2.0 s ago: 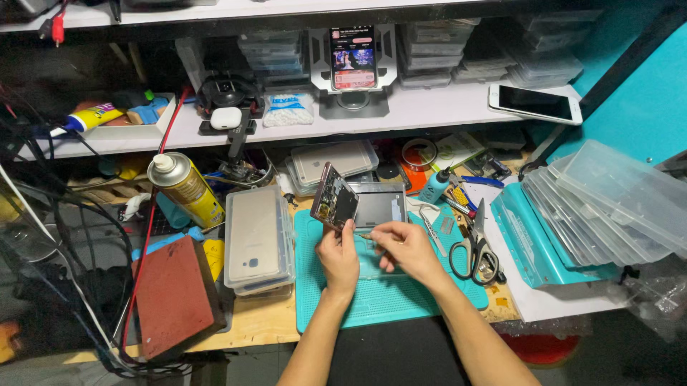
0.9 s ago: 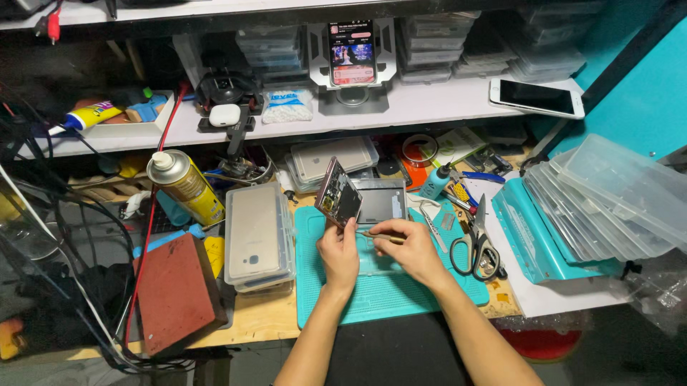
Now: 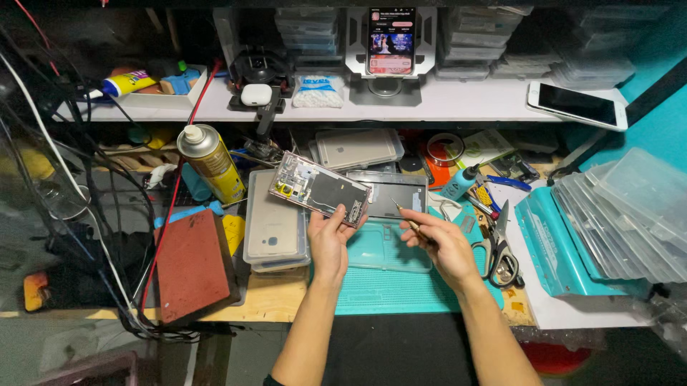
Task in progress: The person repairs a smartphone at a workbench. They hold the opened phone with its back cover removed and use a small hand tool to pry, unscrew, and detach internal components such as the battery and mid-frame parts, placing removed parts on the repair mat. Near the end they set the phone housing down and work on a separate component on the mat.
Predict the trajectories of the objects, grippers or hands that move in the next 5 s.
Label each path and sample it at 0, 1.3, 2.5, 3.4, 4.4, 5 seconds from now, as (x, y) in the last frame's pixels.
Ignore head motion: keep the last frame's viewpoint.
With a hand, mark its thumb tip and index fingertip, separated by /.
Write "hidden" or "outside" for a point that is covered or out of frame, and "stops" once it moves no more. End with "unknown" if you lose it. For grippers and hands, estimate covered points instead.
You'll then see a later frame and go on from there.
opened smartphone body: (320, 190) (361, 212) (373, 219) (362, 190) (354, 189) (356, 189)
thin brass screwdriver: (412, 223) (431, 216) (451, 211) (446, 256) stops
curved metal tweezers: hidden hidden hidden (445, 222) (394, 246) (396, 239)
black charging coil sheet with metal cover plate: (327, 192) (362, 216) (372, 222) (365, 194) (357, 192) (359, 191)
small black speaker cover: (355, 211) (363, 254) (364, 261) (371, 228) stops
left hand: (340, 206)/(337, 193) (355, 238)/(361, 216) (353, 221)/(365, 207) (345, 196)/(367, 181) (342, 203)/(352, 178) (348, 202)/(355, 178)
right hand: (424, 227)/(404, 213) (418, 214)/(413, 221) (447, 195)/(433, 198) (440, 227)/(447, 218) (390, 252)/(391, 229) (390, 244)/(386, 222)

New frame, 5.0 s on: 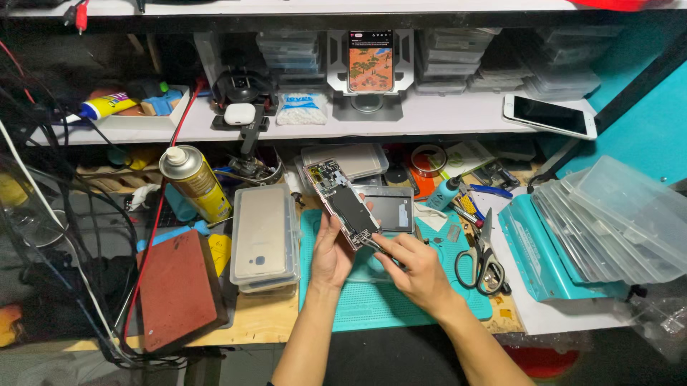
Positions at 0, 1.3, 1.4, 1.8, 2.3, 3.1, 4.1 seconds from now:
opened smartphone body: (342, 203) (360, 220) (357, 220) (359, 221) (373, 228) (348, 221) (318, 217)
curved metal tweezers: (384, 252) (397, 212) (394, 212) (410, 225) (398, 225) (442, 208) (414, 249)
black charging coil sheet with metal cover plate: (346, 205) (372, 199) (370, 200) (373, 203) (375, 213) (427, 189) (376, 264)
small black speaker cover: (363, 237) (372, 256) (370, 258) (370, 259) (374, 268) (360, 256) (339, 254)
left hand: (335, 216)/(341, 192) (364, 217)/(361, 204) (353, 217)/(362, 211) (355, 218)/(365, 208) (373, 227)/(379, 220) (349, 227)/(350, 209) (323, 229)/(318, 206)
right hand: (378, 257)/(374, 235) (401, 222)/(400, 205) (402, 223)/(400, 206) (408, 231)/(406, 216) (402, 227)/(403, 220) (446, 212)/(444, 207) (412, 254)/(411, 244)

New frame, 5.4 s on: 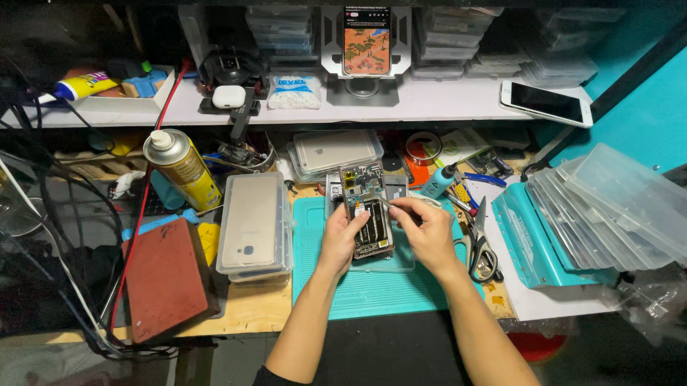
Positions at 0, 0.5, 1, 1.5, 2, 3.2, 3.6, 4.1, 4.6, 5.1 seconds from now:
opened smartphone body: (367, 210) (367, 208) (339, 192) (374, 209) (388, 233) (339, 207) (338, 209) (336, 208) (326, 213) (332, 215)
curved metal tweezers: (395, 207) (396, 205) (407, 215) (431, 193) (433, 194) (396, 217) (391, 218) (384, 216) (384, 217) (376, 208)
small black speaker cover: (374, 248) (375, 246) (371, 214) (385, 249) (378, 276) (301, 219) (301, 220) (299, 219) (298, 233) (309, 238)
left hand: (366, 213)/(369, 201) (365, 210)/(369, 199) (347, 205)/(341, 182) (372, 227)/(377, 202) (380, 239)/(395, 219) (359, 213)/(362, 199) (359, 213)/(365, 203) (356, 214)/(362, 206) (352, 213)/(350, 200) (359, 212)/(356, 199)
right hand: (395, 211)/(395, 202) (393, 208)/(392, 201) (398, 218)/(399, 208) (413, 191)/(411, 182) (413, 194)/(409, 197) (391, 221)/(392, 210) (390, 223)/(390, 212) (385, 220)/(388, 210) (378, 219)/(380, 206) (379, 215)/(380, 207)

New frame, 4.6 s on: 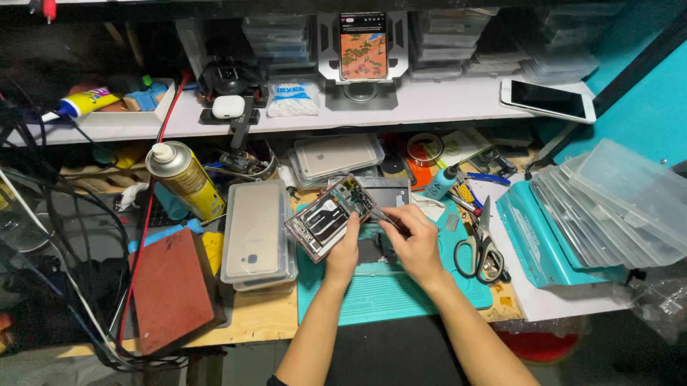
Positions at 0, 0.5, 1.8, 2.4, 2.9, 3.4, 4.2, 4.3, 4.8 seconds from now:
opened smartphone body: (330, 218) (335, 220) (320, 203) (356, 205) (356, 206) stops
curved metal tweezers: (388, 220) (380, 212) (422, 214) (394, 215) (391, 216) (392, 214) (392, 212) (391, 212) (414, 214)
small black speaker cover: (302, 239) (313, 243) (283, 212) (315, 205) stops
left hand: (355, 217)/(353, 204) (362, 216)/(359, 203) (340, 210)/(334, 199) (366, 217)/(363, 208) stops
right hand: (382, 223)/(383, 209) (382, 219)/(383, 210) (413, 217)/(415, 208) (388, 219)/(390, 209) (387, 218)/(389, 209) (391, 217)/(394, 208) (392, 216)/(393, 207) (392, 215)/(393, 205) (400, 210)/(404, 200)

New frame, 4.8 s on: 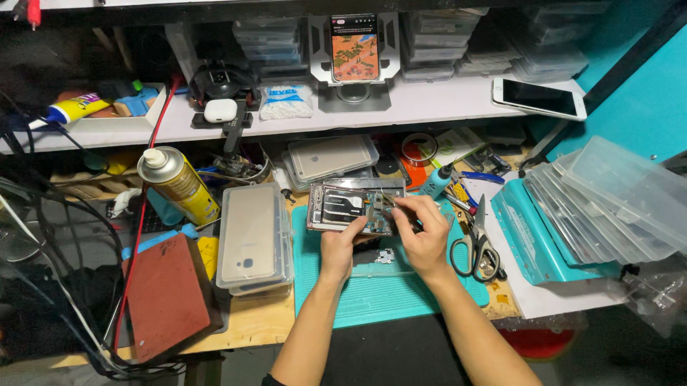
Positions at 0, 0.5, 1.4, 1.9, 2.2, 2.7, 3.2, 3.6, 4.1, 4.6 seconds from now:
opened smartphone body: (355, 210) (375, 242) (328, 219) (317, 222) (318, 226) (322, 230) (323, 230) (318, 223) (322, 228) (325, 229)
curved metal tweezers: (409, 214) (414, 194) (398, 205) (379, 220) (378, 222) (366, 219) (366, 220) (376, 220) (376, 217) (365, 214)
small black speaker cover: (316, 206) (374, 198) (366, 199) (351, 193) (349, 192) (345, 193) (349, 195) stops
left hand: (362, 219)/(363, 211) (366, 247)/(385, 226) (360, 210)/(365, 210) (348, 209)/(359, 208) (348, 208)/(349, 199) (348, 213)/(357, 207) (350, 214)/(360, 207) (347, 211)/(353, 205) (354, 215)/(360, 210) (353, 215)/(361, 211)
right hand: (396, 210)/(399, 201) (397, 192)/(389, 196) (387, 207)/(381, 203) (380, 226)/(374, 222) (374, 225)/(371, 222) (369, 226)/(370, 219) (371, 226)/(372, 216) (373, 223)/(373, 214) stops

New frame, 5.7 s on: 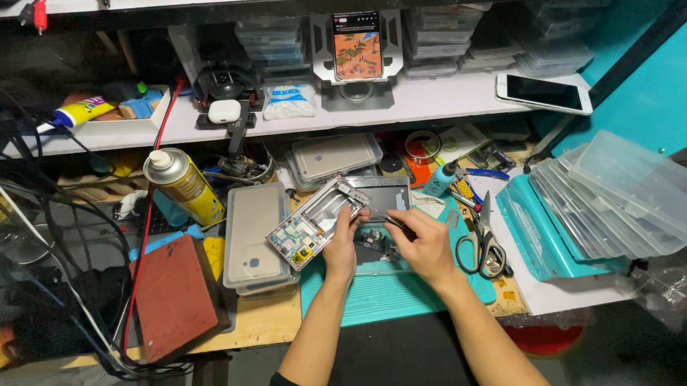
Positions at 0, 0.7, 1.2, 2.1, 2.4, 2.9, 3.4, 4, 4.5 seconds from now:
opened smartphone body: (319, 221) (311, 222) (282, 222) (334, 202) stops
curved metal tweezers: (393, 222) (426, 205) (391, 239) (401, 218) (400, 219) (392, 218) (384, 218) (395, 211) (391, 213)
small black speaker cover: (353, 193) (392, 187) (365, 241) (370, 242) stops
left hand: (345, 210)/(353, 204) (341, 209)/(340, 203) (318, 216)/(319, 202) (358, 207)/(366, 202) (359, 209)/(368, 207) (359, 209)/(362, 201) (356, 207)/(357, 198) (360, 206)/(362, 197) (362, 208)/(363, 198)
right hand: (388, 225)/(390, 213) (427, 207)/(424, 201) (395, 240)/(396, 244) (398, 223)/(398, 211) (397, 223)/(396, 212) (395, 224)/(395, 213) (391, 224)/(391, 214) (399, 216)/(395, 206) (400, 216)/(395, 213)

